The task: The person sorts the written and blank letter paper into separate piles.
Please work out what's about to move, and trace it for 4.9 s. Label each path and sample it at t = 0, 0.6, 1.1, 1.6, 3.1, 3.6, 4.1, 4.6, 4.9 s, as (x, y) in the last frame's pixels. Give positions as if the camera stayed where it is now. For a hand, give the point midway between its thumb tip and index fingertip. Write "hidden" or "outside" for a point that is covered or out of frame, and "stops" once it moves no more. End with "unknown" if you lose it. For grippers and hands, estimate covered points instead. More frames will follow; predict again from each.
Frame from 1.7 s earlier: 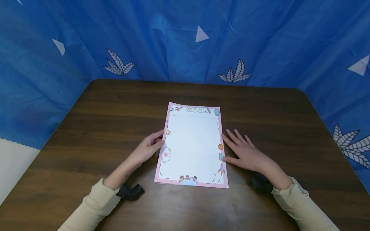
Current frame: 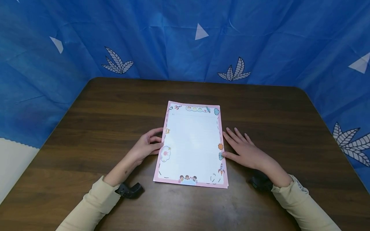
pink-bordered letter paper sheet: (193, 142) (193, 139) (194, 137) (194, 139) (155, 123) (137, 125) (131, 127) stops
left hand: (162, 137) (164, 134) (163, 133) (164, 133) (122, 119) (105, 121) (95, 122) (95, 127) (94, 127)

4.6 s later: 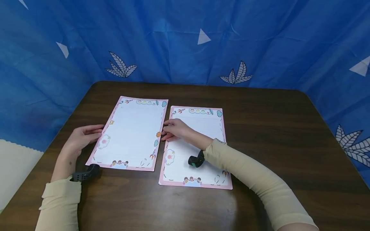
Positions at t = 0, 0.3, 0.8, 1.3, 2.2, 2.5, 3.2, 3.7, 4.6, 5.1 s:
left hand: (99, 130) (98, 130) (95, 127) (134, 126) (166, 141) (166, 139) (164, 137) (166, 138) (169, 141) (170, 141)
right hand: (162, 126) (162, 128) (172, 125) (214, 129) (229, 141) (226, 146) unknown

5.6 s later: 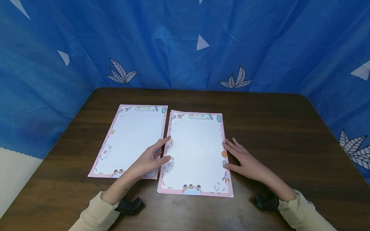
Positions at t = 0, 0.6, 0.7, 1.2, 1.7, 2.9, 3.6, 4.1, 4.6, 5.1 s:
pink-bordered letter paper sheet: (196, 151) (196, 150) (196, 150) (196, 146) (196, 143) (192, 134) (161, 127) (142, 127) (132, 134) (134, 138)
left hand: (170, 148) (164, 147) (165, 148) (165, 148) (165, 146) (157, 137) (124, 126) (103, 127) (94, 135) (98, 138)

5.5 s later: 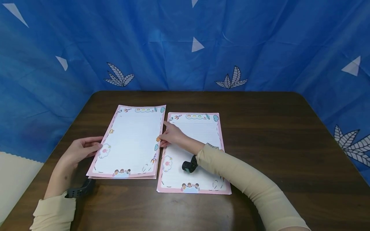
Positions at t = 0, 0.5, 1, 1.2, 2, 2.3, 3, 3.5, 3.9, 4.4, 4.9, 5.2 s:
left hand: (99, 142) (100, 146) (100, 146) (99, 145) (157, 148) (161, 149) stops
right hand: (159, 129) (159, 131) (161, 128) (172, 126) (223, 149) (222, 156) stops

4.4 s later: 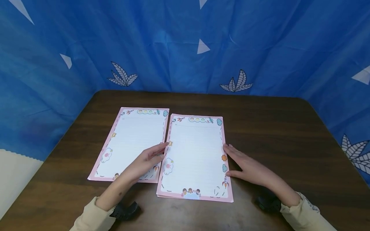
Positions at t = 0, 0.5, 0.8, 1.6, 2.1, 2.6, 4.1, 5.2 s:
pink-bordered letter paper sheet: (196, 155) (196, 154) (196, 154) (196, 155) (195, 154) (195, 154) (197, 153) (184, 140)
left hand: (165, 151) (163, 151) (164, 153) (165, 152) (163, 153) (163, 154) (165, 152) (148, 140)
right hand: (225, 162) (225, 162) (225, 162) (225, 162) (226, 157) (227, 154) (231, 144) (216, 132)

